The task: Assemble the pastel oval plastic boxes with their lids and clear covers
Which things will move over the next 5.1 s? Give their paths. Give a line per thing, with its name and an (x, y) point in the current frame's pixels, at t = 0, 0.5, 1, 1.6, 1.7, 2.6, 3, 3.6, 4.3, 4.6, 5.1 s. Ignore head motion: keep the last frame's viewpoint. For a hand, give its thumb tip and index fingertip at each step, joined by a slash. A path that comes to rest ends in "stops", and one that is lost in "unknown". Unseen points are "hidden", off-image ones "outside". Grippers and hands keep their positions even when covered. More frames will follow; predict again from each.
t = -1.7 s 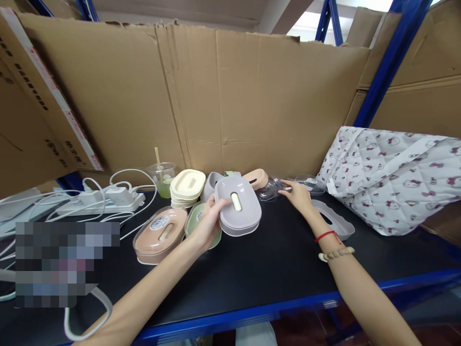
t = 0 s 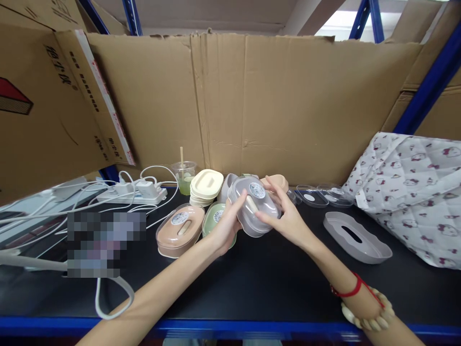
lavender oval slotted box shell: (255, 209) (254, 207) (251, 206) (250, 204) (250, 203) (250, 206) (252, 208) (256, 210) (255, 229) stops
cream oval box base: (252, 205) (251, 205) (249, 203) (250, 203) (250, 202) (247, 204) (251, 206) (254, 207) (253, 226) stops
clear oval cover with sticker: (256, 202) (256, 202) (252, 199) (249, 198) (249, 197) (254, 203) (255, 204) (257, 205) (256, 224) stops
cream oval box base: (207, 182) (207, 182) (207, 182) (207, 182) (207, 182) (207, 182) (207, 182) (207, 182) (209, 181) (208, 182) (229, 165)
right hand: (254, 213)/(262, 179) (250, 218)/(252, 188) (248, 220)/(251, 189) (259, 198)/(249, 196) (259, 199)/(251, 194) (247, 224)/(258, 182) (247, 222)/(252, 187) (258, 198)/(258, 192) (278, 204)/(278, 200) (288, 202)/(288, 191) (309, 218)/(316, 202)

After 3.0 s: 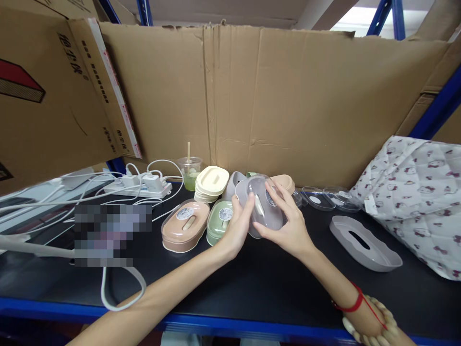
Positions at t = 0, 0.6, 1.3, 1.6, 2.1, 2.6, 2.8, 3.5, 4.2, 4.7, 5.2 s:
lavender oval slotted box shell: (261, 208) (264, 210) (262, 229) stops
cream oval box base: (259, 206) (261, 207) (259, 226) (259, 226) (259, 226) (259, 226) (259, 226) hidden hidden hidden hidden
clear oval cover with sticker: (264, 204) (265, 205) (263, 224) stops
cream oval box base: (212, 179) (212, 179) (216, 178) (214, 179) (243, 161) (253, 183) (259, 192) (265, 226) (263, 204) (275, 209) (263, 204)
lavender oval slotted box shell: (364, 243) (364, 243) (364, 243) (364, 243) (364, 243) (309, 208) (303, 193) (281, 196) (279, 209) (274, 212) (261, 206)
left hand: (255, 194)/(245, 189) (253, 195)/(241, 185) (215, 187)/(212, 178) (215, 194)/(208, 186) (249, 187)/(228, 184) (243, 191)/(231, 177) (248, 198)/(248, 182) (267, 197)/(264, 199) (276, 208)/(266, 205) (271, 215)/(265, 204) (247, 197)/(254, 195)
right hand: (255, 221)/(261, 186) (267, 198)/(265, 192) (285, 205)/(284, 200) (295, 203)/(295, 192) (316, 221)/(323, 205) (303, 206)/(300, 188) (313, 181)/(313, 170) (301, 188)/(298, 175) (291, 190)/(290, 190) (281, 188)/(274, 190) (317, 210)/(314, 195)

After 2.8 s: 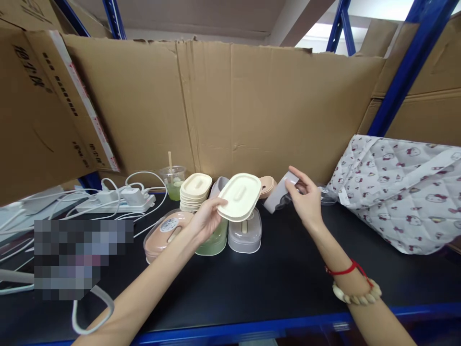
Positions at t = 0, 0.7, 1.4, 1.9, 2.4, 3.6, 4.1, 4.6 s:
cream oval box base: (239, 196) (242, 228) (239, 207) (252, 211) (243, 207) (232, 195) (245, 208) (241, 206)
lavender oval slotted box shell: (280, 192) (259, 198) (258, 210) (253, 213) (241, 209) (235, 199) (248, 214) (244, 209)
clear oval cover with sticker: (300, 196) (300, 196) (300, 196) (300, 196) (299, 197) (237, 193) (248, 217) (247, 205)
left hand: (230, 202)/(230, 187) (245, 200)/(246, 202) (253, 210)/(247, 207) (250, 216)/(247, 207) (229, 201)/(236, 199) (241, 198)/(230, 190) (249, 209)/(234, 194) (218, 194)/(228, 189)
right hand: (288, 181)/(288, 170) (275, 189)/(275, 176) (268, 191)/(269, 191) (258, 190)/(254, 192) (297, 206)/(294, 193) (253, 204)/(254, 190) (248, 211)/(251, 189) (241, 227)/(245, 186)

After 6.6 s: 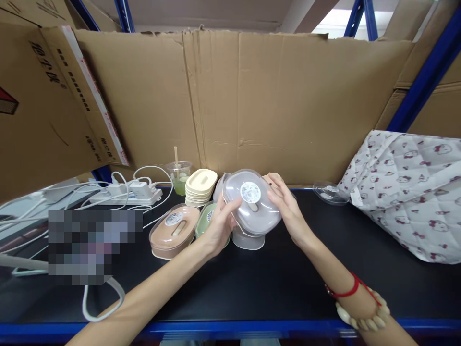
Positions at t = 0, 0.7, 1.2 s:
left hand: (247, 199)/(237, 182) (248, 199)/(242, 185) (256, 201)/(252, 190)
right hand: (265, 193)/(264, 174) (258, 200)/(253, 189) (262, 199)/(258, 183)

